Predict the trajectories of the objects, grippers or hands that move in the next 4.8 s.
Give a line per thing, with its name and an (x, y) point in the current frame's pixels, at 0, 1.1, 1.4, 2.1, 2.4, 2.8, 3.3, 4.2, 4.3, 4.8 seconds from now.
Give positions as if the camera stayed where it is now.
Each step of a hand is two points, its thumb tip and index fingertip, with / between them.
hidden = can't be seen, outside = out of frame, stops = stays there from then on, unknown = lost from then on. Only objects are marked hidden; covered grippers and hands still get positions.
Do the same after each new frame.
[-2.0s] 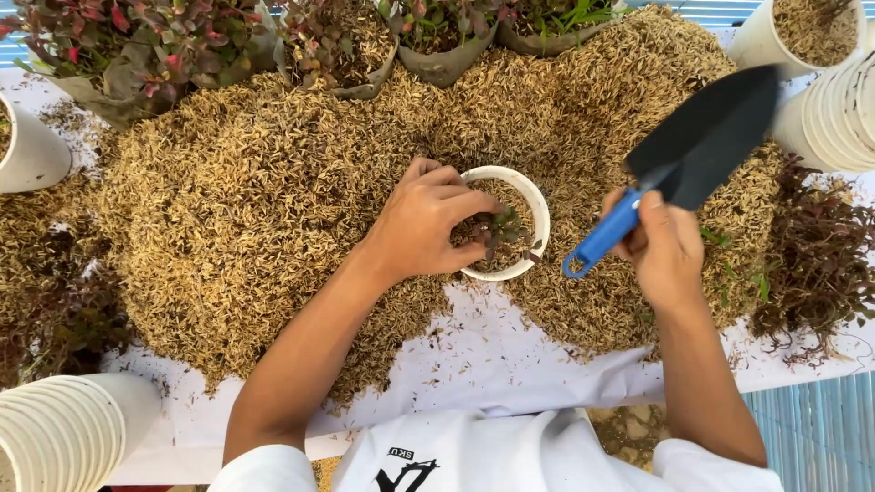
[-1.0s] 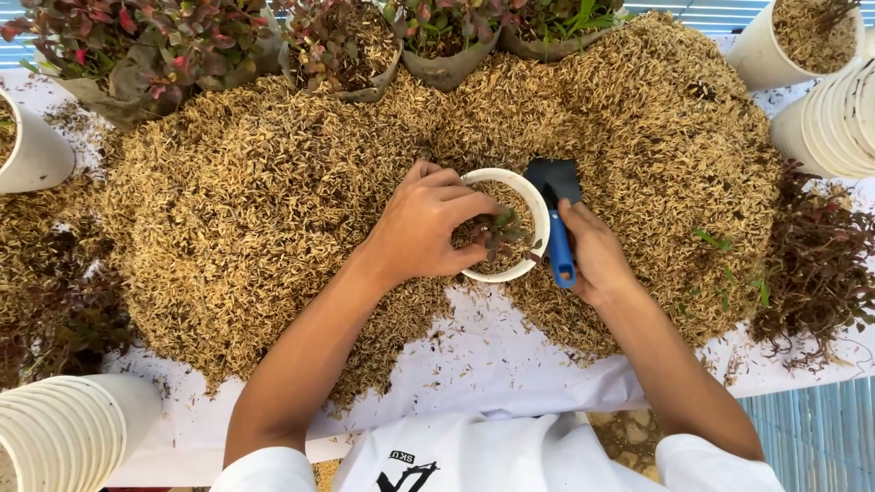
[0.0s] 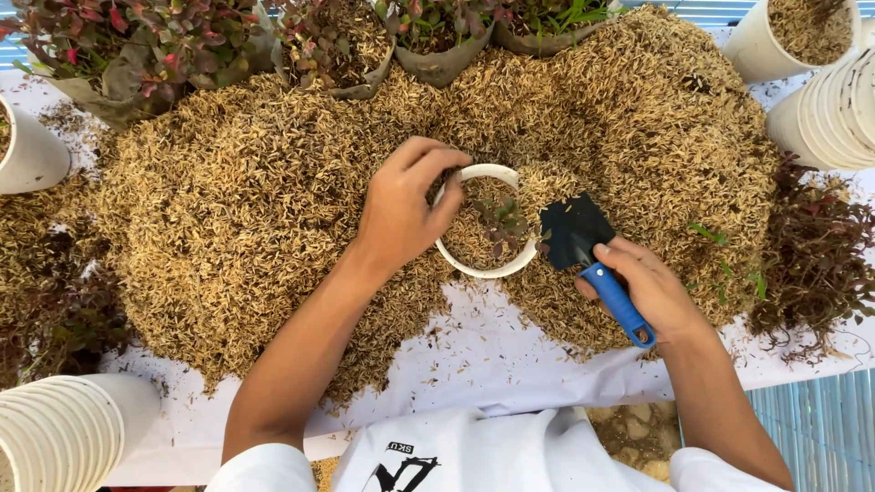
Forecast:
black garden trowel with blue handle: (587, 258) (582, 266) (583, 267) (589, 258) (595, 255) (596, 261) (615, 244) (557, 271) (555, 260) (552, 204)
left hand: (452, 180)/(472, 165) (453, 188)/(465, 177) (458, 183)/(466, 166) (454, 190)/(463, 175) (453, 189)/(462, 178) (445, 192)/(463, 177) (461, 180)/(461, 191) (464, 190)/(457, 193) stops
right hand: (599, 250)/(571, 245) (596, 260)/(571, 252) (597, 259)/(568, 258) (599, 254)/(570, 258) (606, 251)/(599, 282) (609, 256)/(603, 287) (627, 241)/(610, 241) (575, 275)/(554, 272) (573, 263)/(553, 262) (567, 210)/(554, 207)

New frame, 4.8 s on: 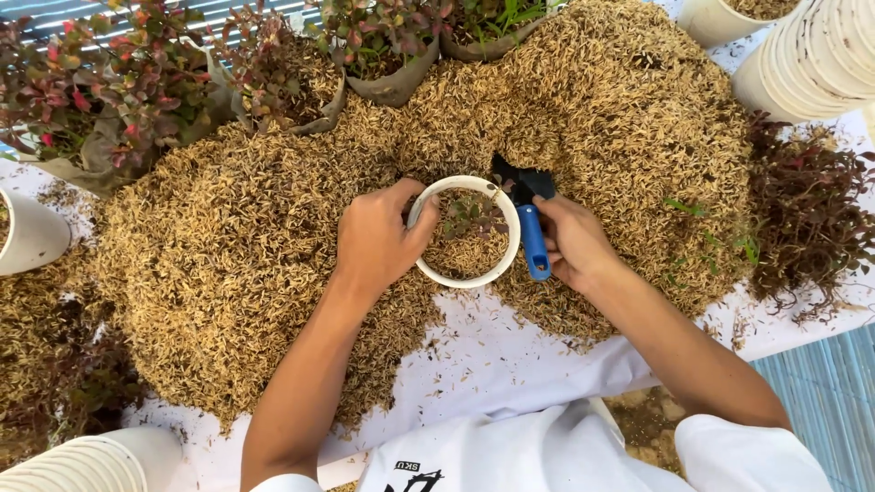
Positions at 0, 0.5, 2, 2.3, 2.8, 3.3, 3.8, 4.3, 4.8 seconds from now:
black garden trowel with blue handle: (525, 201) (568, 226) (565, 297) (565, 298) (561, 309) (563, 310) (575, 291) (583, 295) (588, 298)
left hand: (434, 203)/(432, 203) (420, 198)/(430, 193) (422, 193)/(431, 174) (417, 202)/(431, 182) (420, 193)/(427, 183) (414, 196)/(425, 189) (410, 207)/(424, 196) stops
right hand: (540, 204)/(528, 204) (578, 217)/(559, 214) (569, 285)/(553, 311) (570, 286)/(559, 315) (562, 297)/(568, 322) (564, 296)/(559, 320) (578, 274)/(564, 300) (581, 276)/(575, 315) (586, 280)/(574, 312)

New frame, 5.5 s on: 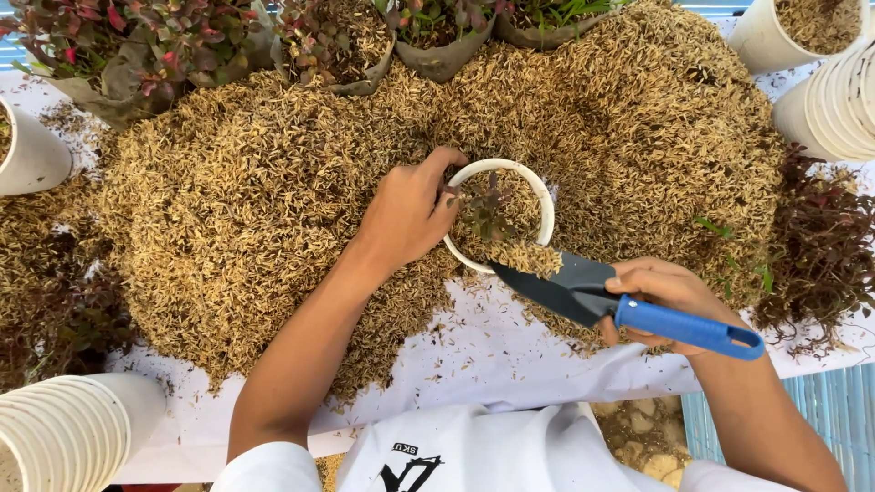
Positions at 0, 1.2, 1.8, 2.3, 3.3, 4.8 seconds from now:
black garden trowel with blue handle: (604, 303) (587, 104) (549, 142) (544, 140) (551, 136) (554, 174)
left hand: (449, 191)/(464, 166) (489, 234)/(478, 157) (494, 246)/(480, 205) (495, 233)/(479, 209) (492, 232)/(479, 214) (442, 190)/(447, 154)
right hand: (609, 286)/(603, 305) (553, 127)/(566, 94) (521, 152)/(532, 149) (503, 166)/(513, 148) (531, 167)/(521, 132) (538, 194)/(528, 175)

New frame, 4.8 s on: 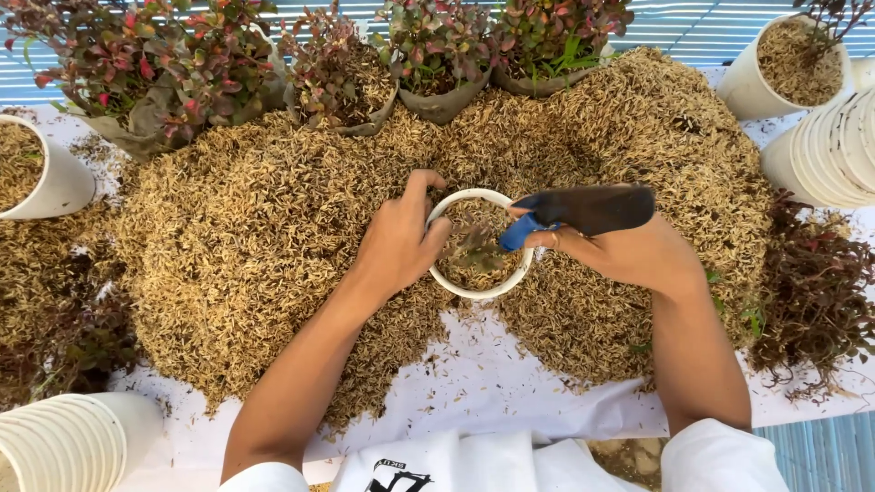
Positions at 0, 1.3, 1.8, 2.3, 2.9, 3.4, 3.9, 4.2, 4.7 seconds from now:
black garden trowel with blue handle: (544, 219) (567, 238) (525, 266) (498, 284) (557, 252) (562, 206) (533, 203) (527, 212) (540, 193)
left hand: (440, 226)/(446, 193) (468, 241)/(473, 237) (471, 236)/(470, 229) (470, 238)/(465, 231) (462, 230)/(462, 243) (474, 253)/(475, 220) (434, 215)/(453, 199) (438, 213)/(457, 197) (440, 213)/(459, 195)
right hand: (528, 237)/(520, 217) (548, 258)/(524, 232) (531, 271)/(497, 260) (503, 284)/(471, 274) (539, 278)/(511, 244) (548, 235)/(528, 189) (504, 217)/(498, 195) (499, 228)/(488, 209) (508, 209)/(502, 185)

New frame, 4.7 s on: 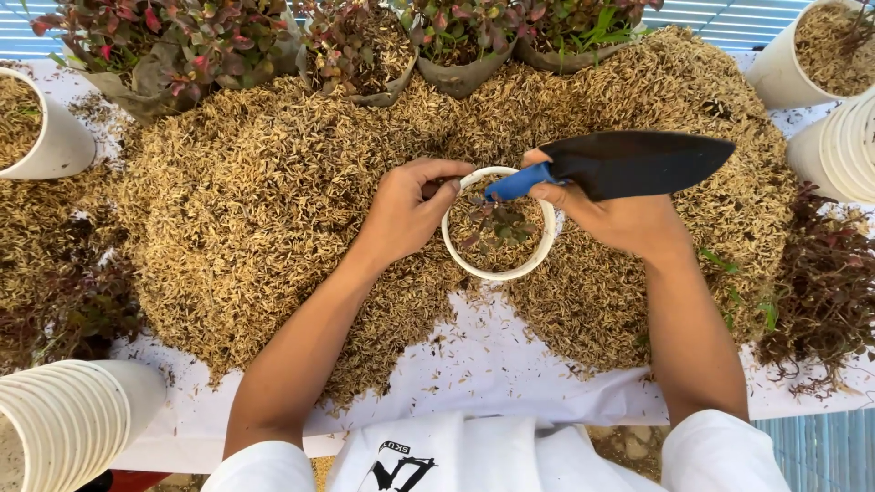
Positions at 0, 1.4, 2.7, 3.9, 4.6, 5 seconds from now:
black garden trowel with blue handle: (563, 172) (569, 175) (568, 177) (580, 240) (528, 269) (566, 249)
right hand: (529, 188)/(524, 162) (549, 201)/(536, 160) (553, 211)/(538, 154) (570, 259)/(539, 236) (530, 267)/(499, 263) (562, 267)/(525, 241)

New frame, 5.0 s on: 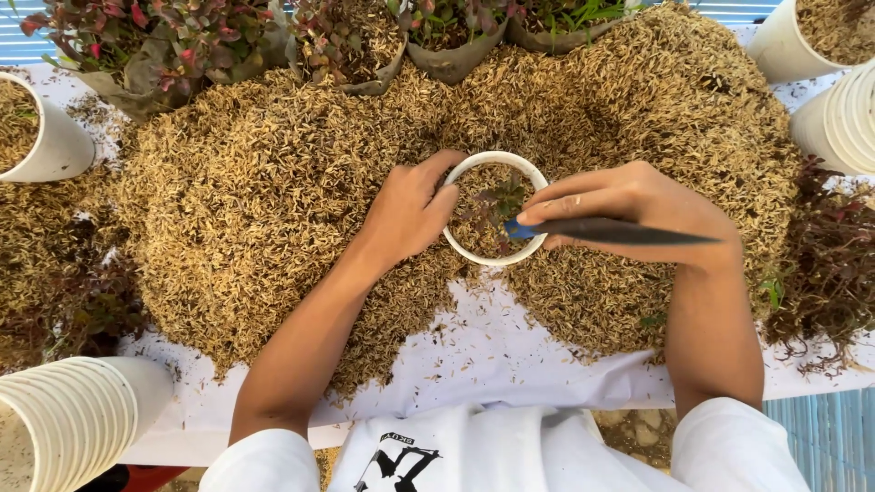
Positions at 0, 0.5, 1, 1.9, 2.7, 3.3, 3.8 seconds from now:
black garden trowel with blue handle: (561, 228) (656, 142) (572, 258) (571, 209) (602, 243) (603, 255) (610, 254)
left hand: (450, 182)/(470, 168) (467, 207)/(495, 181) (488, 222)/(500, 195) (486, 225)/(496, 206) (455, 176)/(469, 155) (458, 188)/(472, 152) (456, 185)/(477, 151)
right hand: (557, 247)/(519, 222) (638, 157)/(613, 170) (579, 263)/(563, 264) (583, 214)/(567, 209) (607, 235)/(593, 245) (611, 247)/(594, 261) (614, 246)/(603, 260)

